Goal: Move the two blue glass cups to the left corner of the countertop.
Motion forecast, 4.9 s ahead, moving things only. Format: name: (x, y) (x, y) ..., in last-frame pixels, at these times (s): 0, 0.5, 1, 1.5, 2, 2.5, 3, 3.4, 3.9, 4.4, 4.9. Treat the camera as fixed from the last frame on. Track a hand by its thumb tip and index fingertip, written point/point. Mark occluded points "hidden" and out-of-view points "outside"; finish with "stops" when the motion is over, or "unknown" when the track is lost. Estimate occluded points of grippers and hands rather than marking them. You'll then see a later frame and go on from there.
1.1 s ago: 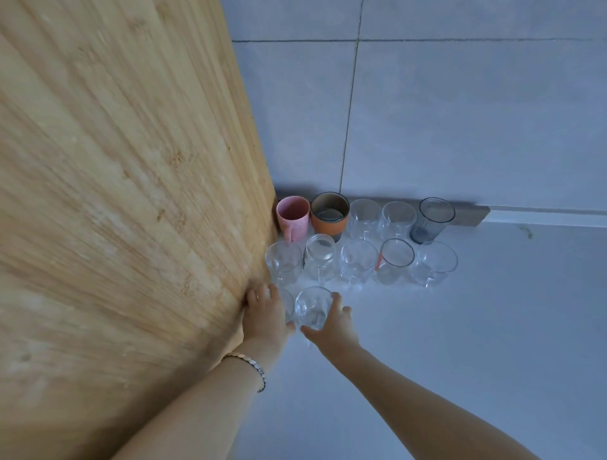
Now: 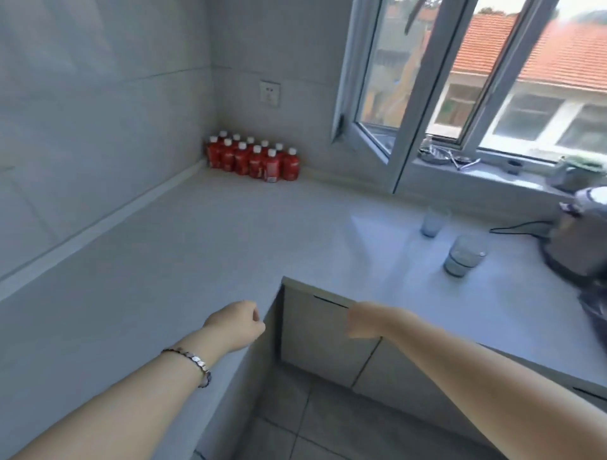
ribbed blue glass cup: (433, 222) (433, 222) (433, 222) (433, 221) (386, 248) (227, 389) outside outside outside outside outside
wide blue glass cup: (463, 258) (463, 258) (463, 255) (477, 238) (436, 241) (288, 311) outside outside outside outside outside
left hand: (259, 321)/(258, 319) (384, 238)/(381, 242) (420, 225)/(418, 225) (447, 222)/(431, 204) (409, 242)/(385, 223) (267, 379)/(210, 360) outside unknown
right hand: (348, 326)/(361, 340) (467, 256)/(476, 257) (454, 253)/(478, 240) (480, 234)/(480, 214) (443, 241)/(431, 213) (303, 332)/(268, 278) outside outside outside outside outside

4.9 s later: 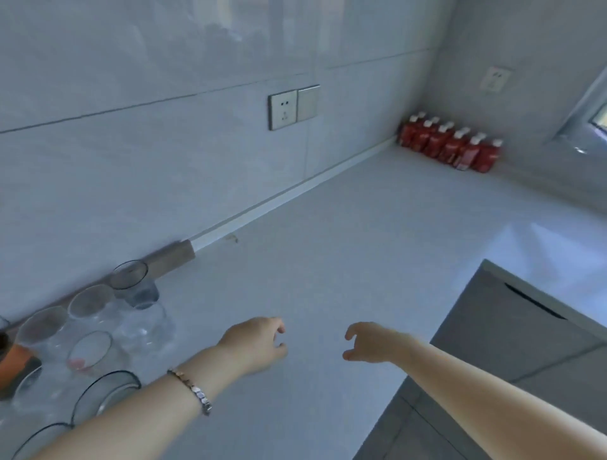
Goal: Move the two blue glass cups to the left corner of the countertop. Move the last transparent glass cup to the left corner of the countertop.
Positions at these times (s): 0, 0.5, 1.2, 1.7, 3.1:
clear glass mug: outside outside outside outside (379, 332)
left hand: (287, 340)/(285, 324) (570, 300)/(555, 300) outside outside outside
right hand: (342, 351)/(345, 333) outside outside outside (421, 368)/(373, 311)

